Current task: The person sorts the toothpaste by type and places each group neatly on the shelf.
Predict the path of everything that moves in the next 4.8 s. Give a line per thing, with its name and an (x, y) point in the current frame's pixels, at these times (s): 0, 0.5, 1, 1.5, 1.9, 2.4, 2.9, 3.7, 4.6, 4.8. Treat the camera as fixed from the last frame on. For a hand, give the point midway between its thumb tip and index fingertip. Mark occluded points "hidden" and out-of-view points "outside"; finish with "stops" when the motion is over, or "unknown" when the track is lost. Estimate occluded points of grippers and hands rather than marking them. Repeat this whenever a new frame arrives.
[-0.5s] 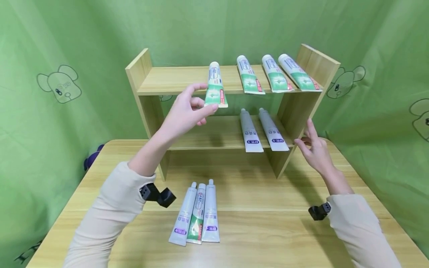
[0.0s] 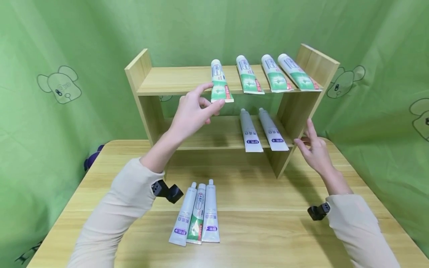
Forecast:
left hand: (230, 92) (232, 88) (232, 86) (224, 87) (212, 122) (192, 177) (190, 192) (196, 205) (196, 205) (193, 203)

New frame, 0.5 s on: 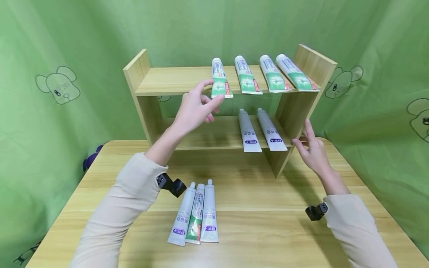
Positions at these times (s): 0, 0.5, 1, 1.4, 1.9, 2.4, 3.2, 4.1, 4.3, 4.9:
white toothpaste tube with purple label: (183, 214) (183, 214) (183, 214) (183, 214) (183, 214) (183, 214) (183, 212) (180, 212) (178, 209) (184, 199)
left hand: (230, 88) (231, 86) (222, 87) (210, 122) (191, 177) (189, 192) (195, 205) (195, 205) (192, 203) (197, 195)

